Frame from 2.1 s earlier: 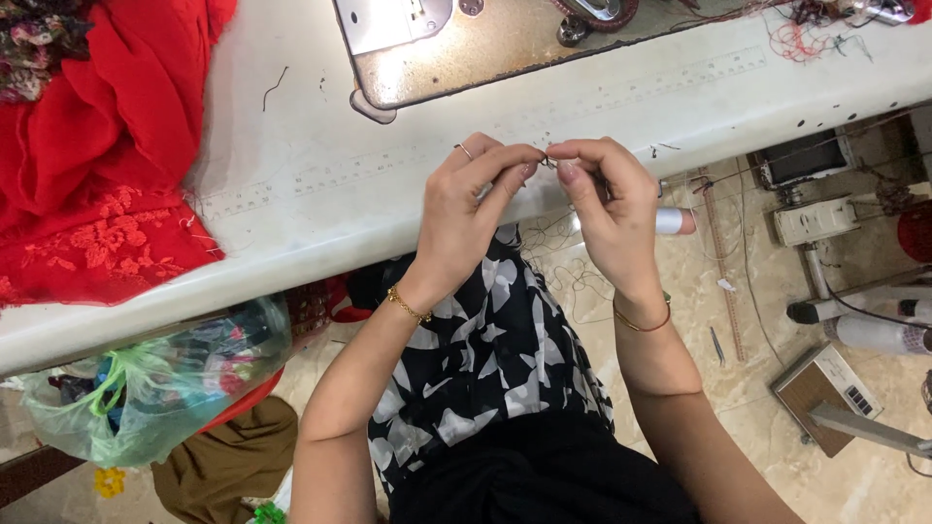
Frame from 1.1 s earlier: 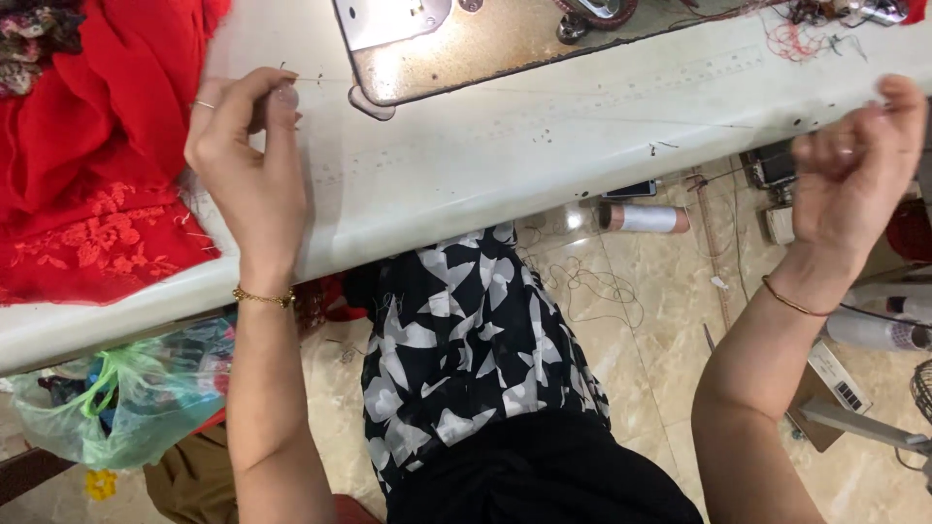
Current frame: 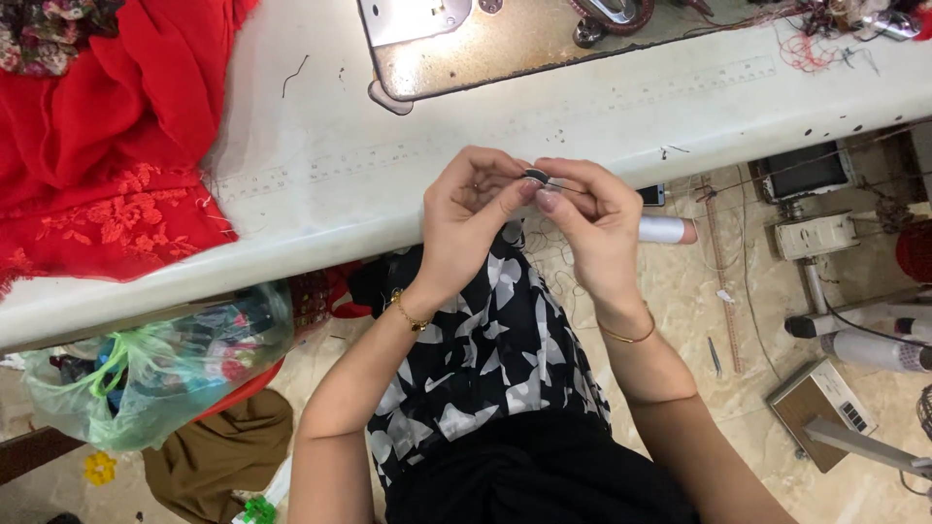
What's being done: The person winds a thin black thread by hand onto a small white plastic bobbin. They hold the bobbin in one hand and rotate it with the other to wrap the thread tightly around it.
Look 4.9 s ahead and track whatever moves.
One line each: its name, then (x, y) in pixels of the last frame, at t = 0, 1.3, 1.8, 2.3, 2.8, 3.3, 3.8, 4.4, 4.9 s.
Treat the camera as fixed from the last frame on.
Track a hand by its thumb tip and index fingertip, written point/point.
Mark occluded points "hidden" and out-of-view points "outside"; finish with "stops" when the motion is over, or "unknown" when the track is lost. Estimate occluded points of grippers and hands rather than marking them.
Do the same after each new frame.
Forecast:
small bobbin with black thread: (536, 178) (537, 176) (528, 174) (533, 174) (537, 170) (533, 165) (542, 177) (557, 192) (561, 211)
left hand: (525, 185)/(515, 165) (526, 193)/(531, 165) (519, 190)/(518, 168) (525, 190)/(526, 165) (529, 189)/(529, 164) (534, 188)/(532, 166) (540, 195)/(540, 173) (546, 206)/(549, 181) (550, 220)/(554, 197)
right hand: (541, 191)/(543, 159) (569, 180)/(569, 184) (551, 198)/(547, 200) (552, 201)/(552, 208) (551, 206)/(554, 209) (560, 211)/(567, 214) (554, 221)/(563, 221) (557, 200)/(560, 197) (565, 181)/(571, 179)

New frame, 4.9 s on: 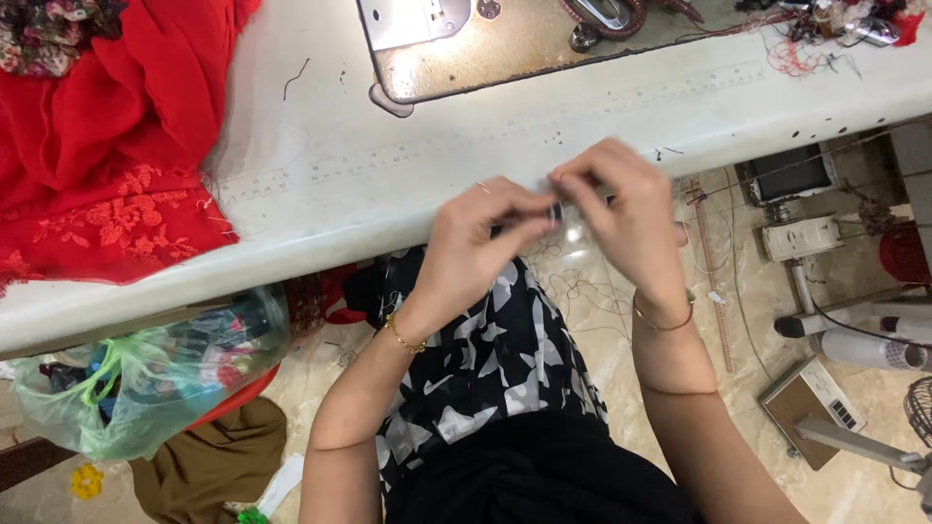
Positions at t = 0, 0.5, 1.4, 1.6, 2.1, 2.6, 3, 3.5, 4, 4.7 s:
small bobbin with black thread: (555, 213) (538, 186) (562, 187) (556, 191) (558, 212) (561, 216) (548, 203) (553, 211) (561, 219) (532, 191)
left hand: (545, 221)/(548, 198) (525, 201)/(529, 178) (545, 207)/(549, 172) (537, 208)/(544, 178) (541, 221)/(548, 195) (543, 225)/(550, 201) (535, 217)/(539, 195) (539, 221)/(540, 199) (548, 231)/(553, 209) (522, 207)/(525, 184)
right hand: (558, 183)/(564, 181) (551, 189)/(558, 189) (577, 184)/(546, 190) (565, 188)/(543, 199) (571, 185)/(571, 183) (566, 189)/(562, 183) (561, 210)/(557, 208) (566, 176)/(565, 173) (563, 169)/(562, 167) (536, 232)/(539, 228)

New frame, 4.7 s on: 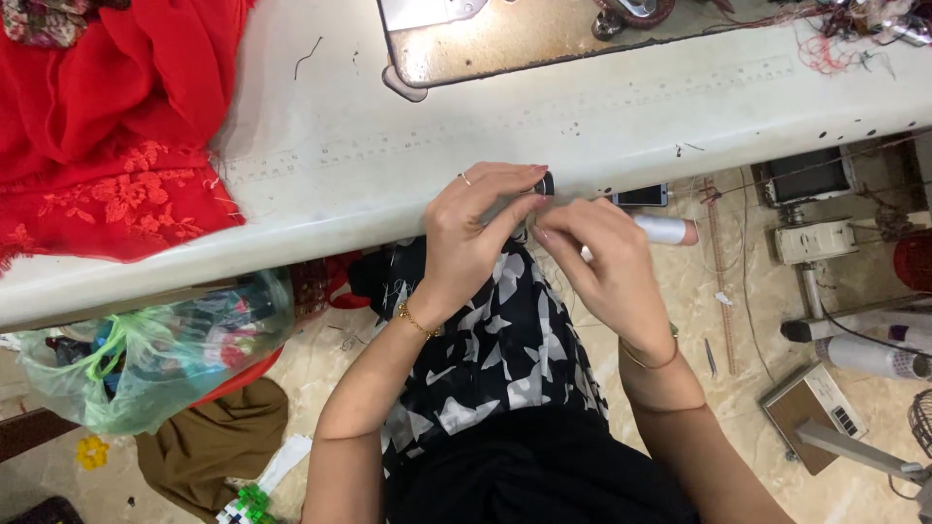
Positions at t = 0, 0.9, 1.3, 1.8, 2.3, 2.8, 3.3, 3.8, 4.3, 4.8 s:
small bobbin with black thread: (545, 183) (551, 189) (562, 203) (553, 187) (546, 183) (525, 178) (540, 194) (512, 173) (536, 196) (526, 182)
left hand: (533, 199)/(538, 176) (540, 204)/(542, 180) (550, 216)/(557, 191) (541, 207)/(550, 180) (534, 199)/(549, 177) (522, 192)/(521, 173) (529, 196)/(533, 190) (513, 186)/(506, 174) (536, 212)/(530, 200) (518, 193)/(518, 179)
right hand: (545, 226)/(550, 222) (560, 197)/(556, 191) (579, 174)/(580, 172) (554, 194)/(564, 180) (546, 201)/(560, 188) (559, 204)/(563, 202) (548, 210)/(549, 206) (522, 231)/(527, 224) (556, 179)/(561, 176) (530, 223)/(556, 192)

